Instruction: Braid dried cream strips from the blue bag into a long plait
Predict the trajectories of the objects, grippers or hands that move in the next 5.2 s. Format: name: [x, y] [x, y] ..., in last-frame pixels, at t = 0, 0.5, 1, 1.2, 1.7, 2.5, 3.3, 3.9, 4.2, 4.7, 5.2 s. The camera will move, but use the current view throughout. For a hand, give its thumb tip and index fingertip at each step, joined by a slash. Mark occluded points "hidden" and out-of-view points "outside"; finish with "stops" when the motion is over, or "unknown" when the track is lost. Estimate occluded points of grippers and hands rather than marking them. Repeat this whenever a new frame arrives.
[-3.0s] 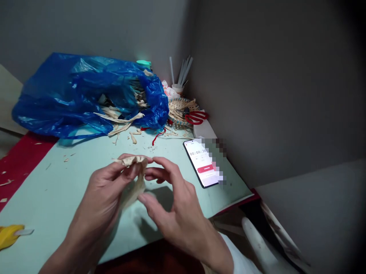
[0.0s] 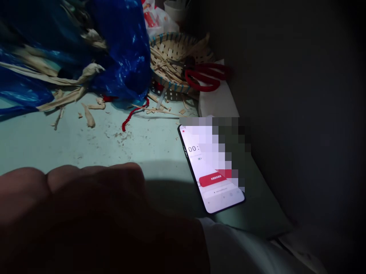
dried cream corn husk strip: hidden [72, 170] outside outside [14, 222] [9, 222] [2, 222] outside outside outside hidden

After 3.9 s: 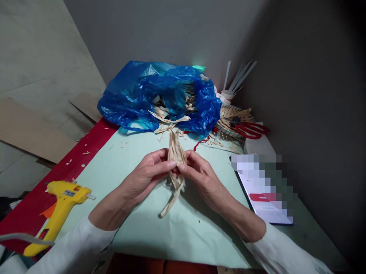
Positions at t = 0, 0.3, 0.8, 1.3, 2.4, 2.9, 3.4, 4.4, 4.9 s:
dried cream corn husk strip: [177, 167] [173, 166] [173, 161] [162, 163] [165, 175] [165, 181] [169, 174] [144, 162] [146, 167]
left hand: [178, 162]/[181, 157] [173, 152]/[173, 157] [166, 147]/[162, 163] [158, 141]/[154, 152] [170, 159]/[168, 157] [169, 161]/[167, 161] [166, 151]/[161, 158] [141, 136]/[142, 143] [152, 141]/[156, 149]
right hand: [179, 164]/[179, 162] [175, 169]/[175, 166] [184, 173]/[183, 166] [178, 157]/[178, 154] [166, 162]/[170, 164] [165, 163]/[169, 166] [168, 155]/[168, 163] [154, 186]/[157, 196] [193, 146]/[192, 141]

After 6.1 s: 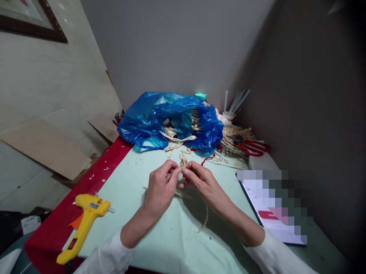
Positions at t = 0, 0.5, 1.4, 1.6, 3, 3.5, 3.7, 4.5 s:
dried cream corn husk strip: [181, 186] [179, 193] [195, 188] [197, 194] [172, 190] [183, 191] [184, 192] [174, 169]
red fuzzy string: [207, 158] [207, 158] [207, 158] [207, 158] [207, 158] [207, 158] [207, 158] [193, 148]
left hand: [180, 168]/[181, 173] [181, 170]/[183, 174] [187, 173]/[187, 157] [180, 166]/[182, 160] [182, 168]/[178, 177] [182, 177]/[183, 186] [184, 178]/[183, 186] [177, 156]/[177, 159]
right hand: [183, 168]/[184, 178] [184, 167]/[187, 174] [191, 160]/[192, 167] [186, 164]/[188, 172] [181, 176]/[180, 177] [182, 174]/[180, 175] [186, 170]/[185, 176] [201, 148]/[194, 144]

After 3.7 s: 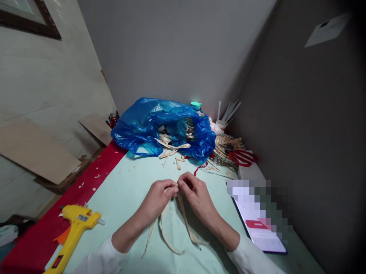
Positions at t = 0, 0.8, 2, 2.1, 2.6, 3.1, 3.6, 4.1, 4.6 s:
dried cream corn husk strip: [177, 202] [168, 178] [178, 186] [179, 184] [179, 195] [174, 187] [176, 189] [172, 192] [174, 190]
red fuzzy string: [200, 167] [187, 155] [187, 164] [189, 163] [187, 162] [184, 160] stops
left hand: [178, 188]/[176, 196] [171, 165]/[171, 167] [185, 170]/[184, 173] [186, 168]/[185, 172] [185, 171]/[193, 171] [184, 166]/[186, 169] [182, 165]/[182, 169] [180, 170]/[181, 169] [181, 170]/[180, 170]
right hand: [180, 180]/[178, 186] [195, 156]/[188, 151] [192, 170]/[188, 174] [193, 170]/[189, 175] [191, 174]/[187, 175] [185, 160]/[183, 162] [186, 171]/[183, 172] [178, 178]/[177, 177] [180, 173]/[179, 178]

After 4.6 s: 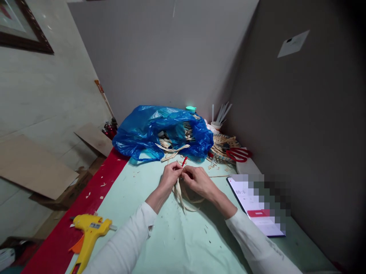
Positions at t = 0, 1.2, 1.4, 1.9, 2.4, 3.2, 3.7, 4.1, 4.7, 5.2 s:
right hand: [183, 174]/[183, 178] [186, 165]/[185, 167] [185, 164]/[183, 166] [182, 164]/[187, 160] [184, 168]/[188, 163] [184, 167]/[188, 164] [184, 166]/[185, 163] [186, 178]/[189, 180] [191, 181]/[190, 186] [190, 175]/[189, 176]

